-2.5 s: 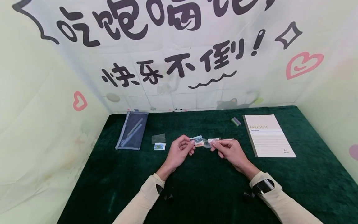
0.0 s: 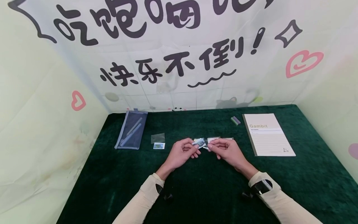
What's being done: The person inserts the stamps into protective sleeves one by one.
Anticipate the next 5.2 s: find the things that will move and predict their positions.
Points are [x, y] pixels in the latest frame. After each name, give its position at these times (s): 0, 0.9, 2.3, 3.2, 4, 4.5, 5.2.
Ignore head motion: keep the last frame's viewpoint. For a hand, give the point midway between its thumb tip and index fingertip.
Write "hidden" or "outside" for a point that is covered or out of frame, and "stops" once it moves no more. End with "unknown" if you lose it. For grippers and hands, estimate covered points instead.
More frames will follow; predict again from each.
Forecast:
blue-gray postage stamp: [200, 143] [202, 146] [202, 149] [205, 149] [206, 149] [205, 150] [191, 148]
clear plastic stamp sleeve: [209, 146] [208, 147] [205, 149] [206, 150] [206, 150] [206, 150] [192, 147]
left hand: [199, 147] [200, 150] [202, 152] [202, 154] [203, 154] [202, 153] [178, 148]
right hand: [210, 145] [210, 146] [209, 148] [207, 149] [207, 150] [209, 146] [192, 144]

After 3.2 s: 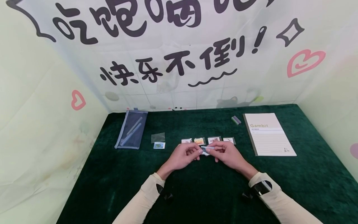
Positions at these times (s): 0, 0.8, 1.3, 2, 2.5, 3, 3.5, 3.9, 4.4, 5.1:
blue-gray postage stamp: [205, 149] [206, 149] [206, 150] [192, 147] [175, 144] [172, 144] stops
clear plastic stamp sleeve: [206, 150] [207, 150] [207, 150] [193, 147] [176, 144] [173, 144] [172, 144] stops
clear plastic stamp sleeve: [158, 138] [158, 138] [158, 138] [158, 138] [158, 138] [158, 138] [158, 138] [158, 138] [158, 138] [168, 134]
left hand: [203, 154] [203, 153] [203, 153] [179, 147] [156, 144] [158, 146] [157, 146] [153, 144] [153, 144] [159, 144]
right hand: [208, 149] [208, 150] [209, 146] [193, 144] [175, 142] [171, 142] [170, 142] [166, 137] [161, 137] [172, 135]

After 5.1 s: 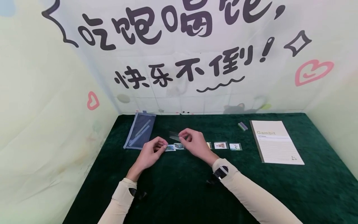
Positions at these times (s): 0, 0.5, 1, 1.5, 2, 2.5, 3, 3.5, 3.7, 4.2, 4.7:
blue-green postage stamp: [169, 148] [193, 147] [200, 151] stops
clear plastic stamp sleeve: [176, 136] [208, 143] [217, 154] stops
left hand: [167, 145] [190, 145] [198, 149] stops
right hand: [180, 138] [210, 145] [219, 152] stops

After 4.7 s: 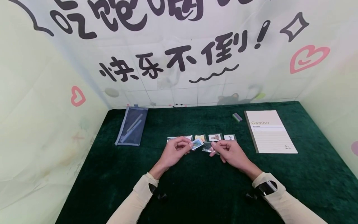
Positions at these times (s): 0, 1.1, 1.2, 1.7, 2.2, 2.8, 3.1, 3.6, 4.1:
blue-green postage stamp: [197, 144] [199, 147] [199, 148] [200, 151] [202, 152] [205, 152] [205, 153] stops
clear plastic stamp sleeve: [209, 147] [210, 148] [210, 148] [210, 150] [208, 152] stops
left hand: [193, 145] [194, 147] [195, 148] [196, 151] [198, 153] [200, 154] stops
right hand: [214, 147] [213, 147] [213, 147] [212, 149] [210, 151] stops

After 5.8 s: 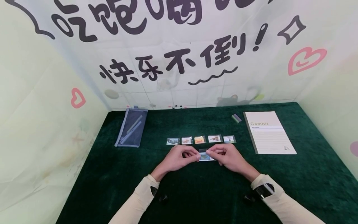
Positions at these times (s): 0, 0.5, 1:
blue-green postage stamp: [205, 157] [201, 155] [172, 141]
clear plastic stamp sleeve: [207, 156] [203, 154] [174, 141]
left hand: [200, 158] [197, 154] [168, 140]
right hand: [208, 154] [205, 150] [176, 138]

